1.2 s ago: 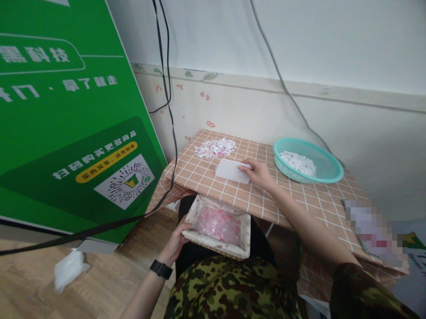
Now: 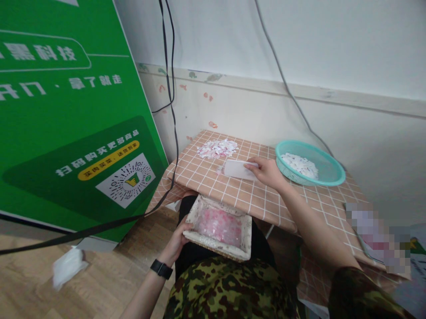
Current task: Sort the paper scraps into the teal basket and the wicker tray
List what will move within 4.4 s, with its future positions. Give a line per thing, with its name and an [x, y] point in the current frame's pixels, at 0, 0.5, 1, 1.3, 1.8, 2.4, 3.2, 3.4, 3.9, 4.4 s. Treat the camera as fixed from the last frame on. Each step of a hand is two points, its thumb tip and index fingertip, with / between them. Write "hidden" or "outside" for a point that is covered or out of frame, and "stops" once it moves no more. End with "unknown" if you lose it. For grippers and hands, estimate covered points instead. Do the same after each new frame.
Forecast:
white plastic scraper card: [240, 169] [241, 165] [242, 171] [243, 174] [233, 174] [239, 165] [232, 160] [239, 165] [244, 171] [244, 172]
right hand: [248, 166]/[246, 165] [248, 162]/[246, 160] [251, 167]/[249, 166] [252, 170]/[251, 168] [242, 167]/[241, 167] [248, 160]/[247, 159] [240, 155]/[237, 154] [245, 159]/[243, 159] [251, 164]/[250, 165] [250, 164]/[249, 165]

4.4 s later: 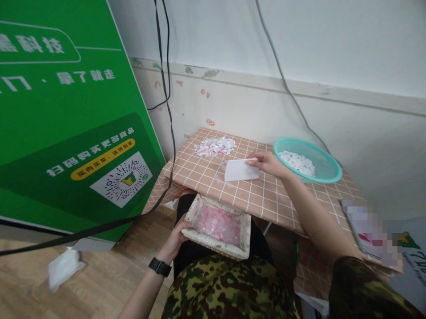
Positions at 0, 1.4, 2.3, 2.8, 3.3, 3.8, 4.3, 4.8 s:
white plastic scraper card: [242, 170] [244, 180] [240, 171] [250, 170] [247, 175] [251, 173] [251, 175] [247, 183]
right hand: [248, 162]/[247, 164] [254, 174]/[253, 175] [246, 164]/[244, 164] [254, 162]/[253, 163] [252, 168]/[250, 168] [256, 166]/[255, 167] [262, 170]/[260, 170] [257, 178]/[255, 178]

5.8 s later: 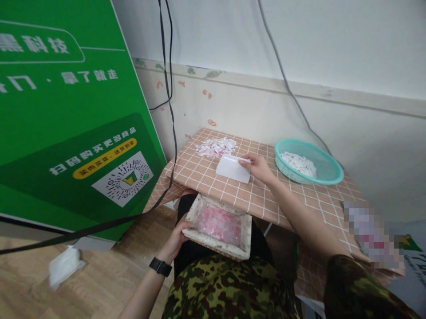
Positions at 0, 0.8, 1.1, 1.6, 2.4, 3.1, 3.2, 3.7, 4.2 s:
white plastic scraper card: [234, 168] [237, 167] [246, 168] [259, 169] [248, 183] [239, 189] [245, 177] [248, 169] [245, 167]
right hand: [241, 161]/[241, 162] [241, 160]/[238, 159] [248, 160]/[246, 160] [268, 163]/[267, 161] [257, 178]/[257, 180] [248, 179]/[246, 180] [257, 171]/[254, 172] [257, 162]/[256, 162] [254, 161]/[253, 162]

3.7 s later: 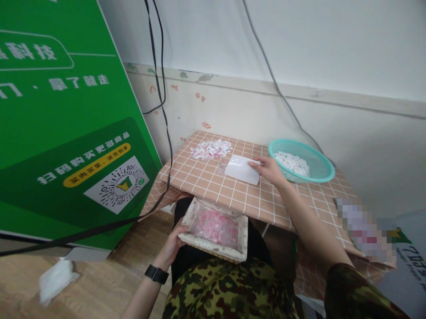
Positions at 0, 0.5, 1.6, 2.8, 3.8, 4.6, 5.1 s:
white plastic scraper card: [242, 170] [239, 168] [235, 175] [237, 176] [236, 187] [240, 177] [236, 178]
right hand: [250, 163]/[249, 163] [248, 162]/[247, 162] [242, 168]/[241, 169] [245, 171]/[241, 170] [244, 180]/[243, 180] [249, 171]/[249, 170] [245, 172]/[244, 174]

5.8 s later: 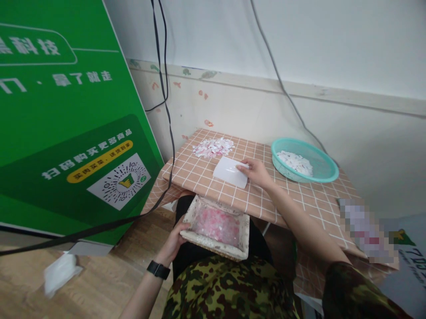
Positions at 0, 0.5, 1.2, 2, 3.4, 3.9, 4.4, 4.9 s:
white plastic scraper card: [231, 172] [247, 168] [248, 166] [234, 191] [230, 158] [225, 166] [232, 177] [248, 163]
right hand: [239, 166]/[239, 166] [259, 162]/[256, 163] [257, 159]/[256, 161] [243, 182]/[240, 183] [237, 152]/[238, 153] [231, 159]/[231, 159] [243, 170]/[241, 172] [258, 161]/[256, 159]

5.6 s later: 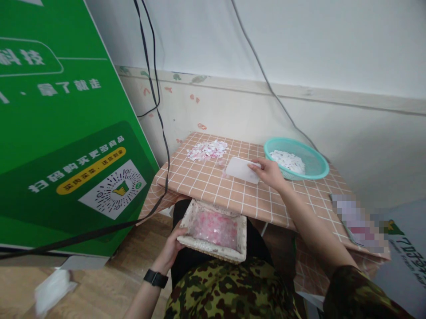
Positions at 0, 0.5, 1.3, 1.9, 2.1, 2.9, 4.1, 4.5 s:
white plastic scraper card: [243, 170] [239, 170] [241, 175] [233, 174] [231, 178] [250, 169] [225, 175] [241, 180]
right hand: [251, 165]/[250, 163] [248, 166]/[246, 164] [250, 171]/[249, 169] [241, 169]/[241, 168] [240, 171]/[239, 171] [259, 163]/[259, 163] [231, 167]/[231, 169] [250, 174]/[251, 176]

